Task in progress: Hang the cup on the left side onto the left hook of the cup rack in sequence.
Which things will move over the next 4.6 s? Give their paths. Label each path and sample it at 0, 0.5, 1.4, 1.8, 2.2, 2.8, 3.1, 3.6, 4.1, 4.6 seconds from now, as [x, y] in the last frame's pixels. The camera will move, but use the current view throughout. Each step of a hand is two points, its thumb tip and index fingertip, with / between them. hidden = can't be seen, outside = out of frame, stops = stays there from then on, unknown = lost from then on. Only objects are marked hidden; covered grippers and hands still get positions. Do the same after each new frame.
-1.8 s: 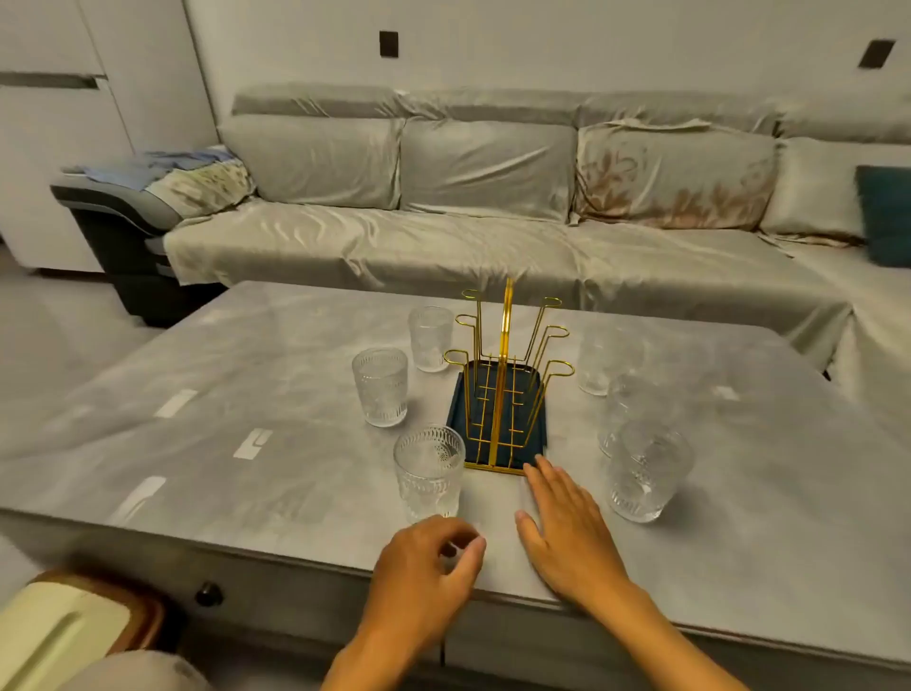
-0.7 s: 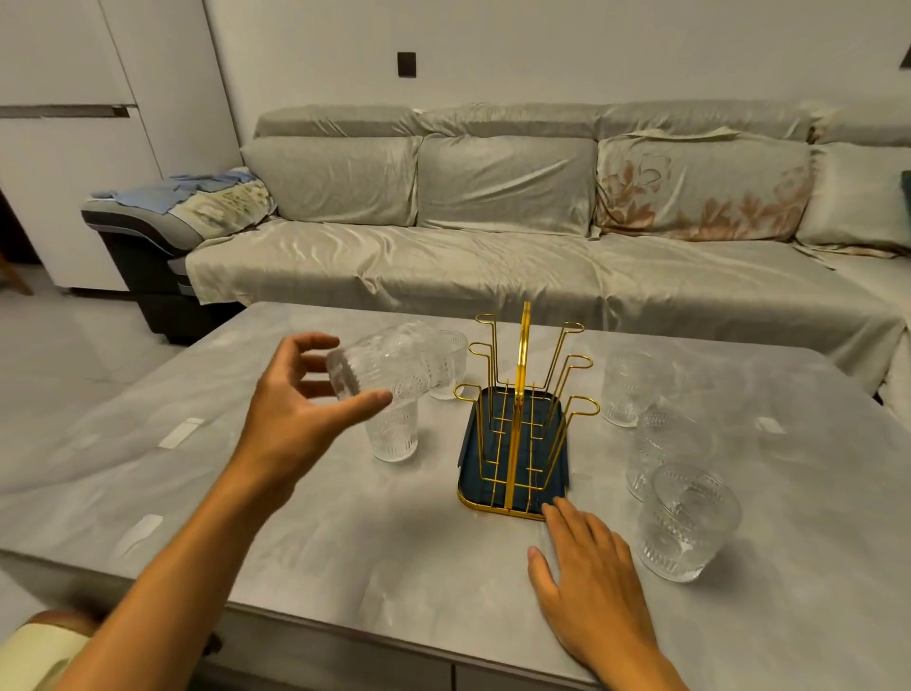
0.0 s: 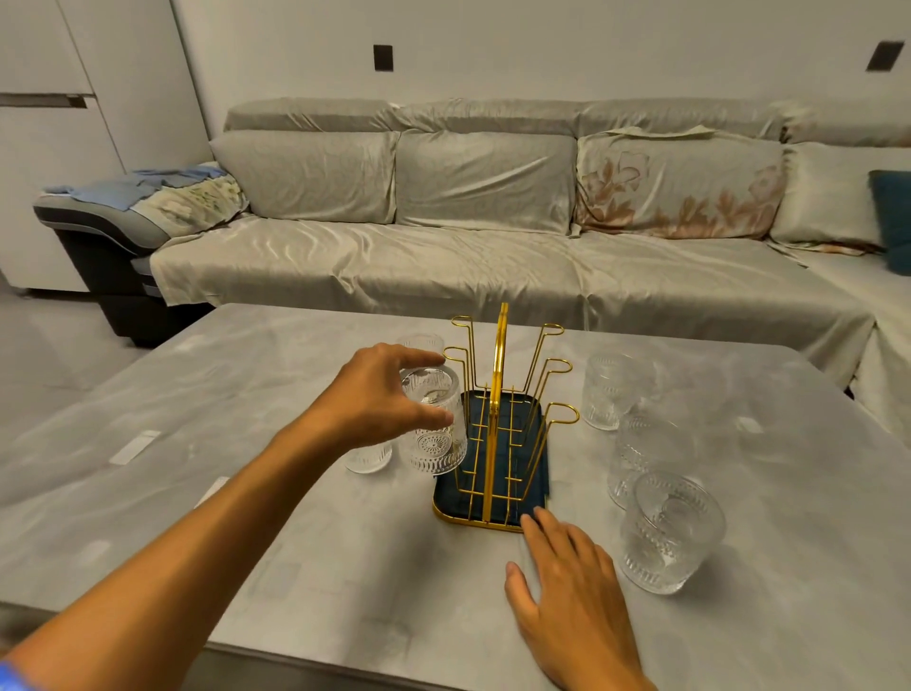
clear ribbed glass cup: [369, 456] [369, 456] [344, 333] [435, 310] [444, 346] [451, 375] [449, 371] stops
clear ribbed glass cup: [423, 345] [423, 345] [423, 345] [423, 345] [423, 345] [416, 352] [414, 355] [411, 358] [391, 328] [440, 270]
left hand: [456, 415]/[443, 353] [445, 418]/[435, 360] [353, 361]/[314, 319] [448, 302]/[428, 258] [457, 348]/[447, 300] [463, 380]/[458, 332] [463, 338]/[452, 320] [421, 389]/[406, 374] [400, 341]/[376, 336] [452, 260]/[430, 227]
right hand: [510, 557]/[526, 501] [511, 556]/[526, 499] [504, 555]/[519, 495] [498, 566]/[510, 513] [500, 565]/[515, 514] [504, 614]/[526, 569] [498, 556]/[515, 501] [507, 530]/[526, 548] [509, 526]/[525, 556] [516, 537]/[524, 557]

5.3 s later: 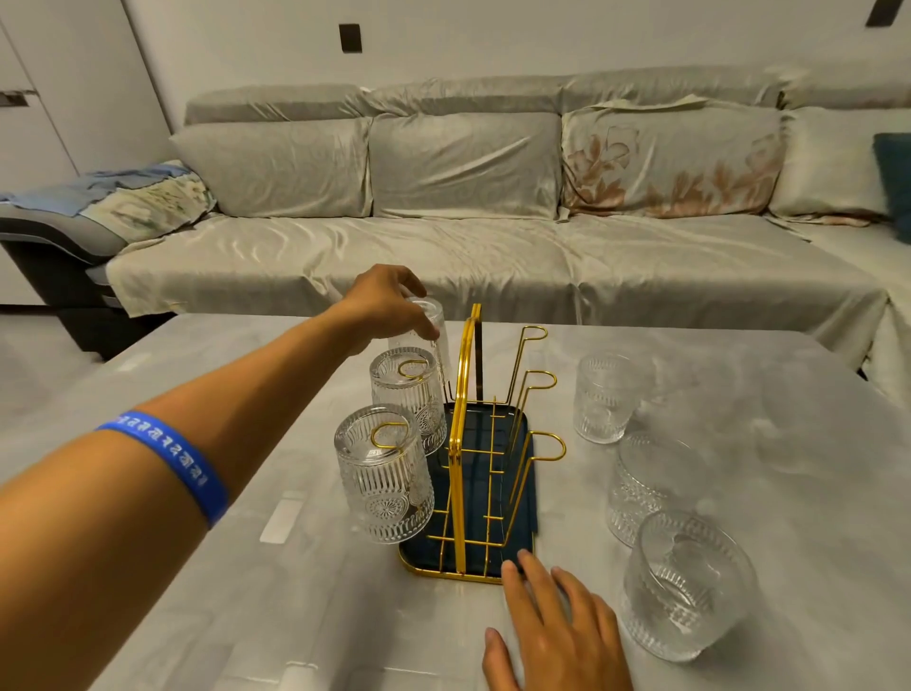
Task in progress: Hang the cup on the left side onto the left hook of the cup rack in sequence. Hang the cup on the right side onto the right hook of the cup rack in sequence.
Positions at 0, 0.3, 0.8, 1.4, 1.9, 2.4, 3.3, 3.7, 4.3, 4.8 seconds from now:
clear ribbed glass cup: [686, 584] [686, 584] [686, 584] [686, 584] [682, 578] [644, 419] [545, 486] stops
clear ribbed glass cup: [655, 484] [655, 484] [655, 484] [655, 484] [655, 484] [655, 484] [655, 484] [655, 484] [699, 425] [589, 317]
left hand: [437, 342]/[425, 298] [438, 352]/[426, 308] [293, 387]/[294, 374] [440, 595]/[422, 532] [441, 630]/[416, 541] [462, 662]/[430, 552] stops
right hand: [496, 590]/[502, 620] [493, 593]/[505, 623] [487, 627]/[501, 551] [531, 638]/[540, 591] [623, 623]/[710, 566] [636, 410]/[697, 353] [521, 477]/[545, 416] [672, 506]/[755, 469] [664, 456]/[695, 422] [554, 297]/[602, 256]

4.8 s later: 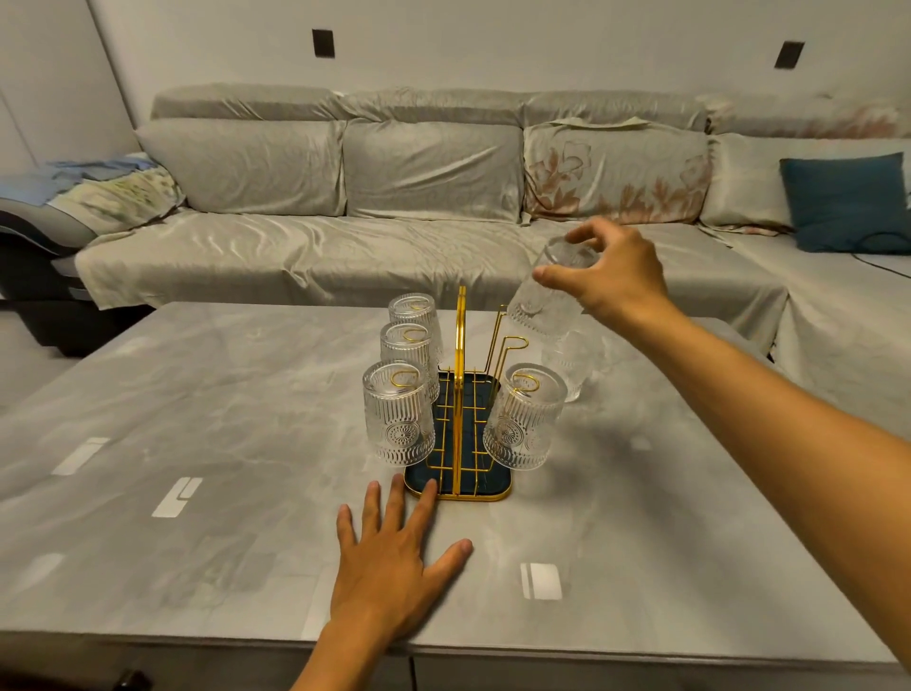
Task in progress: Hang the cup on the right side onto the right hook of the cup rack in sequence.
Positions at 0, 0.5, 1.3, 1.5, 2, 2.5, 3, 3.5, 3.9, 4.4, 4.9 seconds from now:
clear ribbed glass cup: [552, 289] [522, 337] [513, 356] stops
clear ribbed glass cup: [574, 363] [574, 363] [574, 363] [574, 363] [574, 363] [582, 353] [564, 260] [484, 286] [472, 303] [470, 311] [472, 310]
right hand: [529, 271]/[561, 244] [498, 334]/[521, 301] [506, 318]/[521, 311] [589, 350]/[607, 341] [545, 380]/[591, 358] [559, 363]/[592, 355] [555, 246]/[599, 219] [496, 294]/[525, 259] [488, 319]/[507, 284] [488, 329]/[501, 296] [484, 321]/[503, 292]

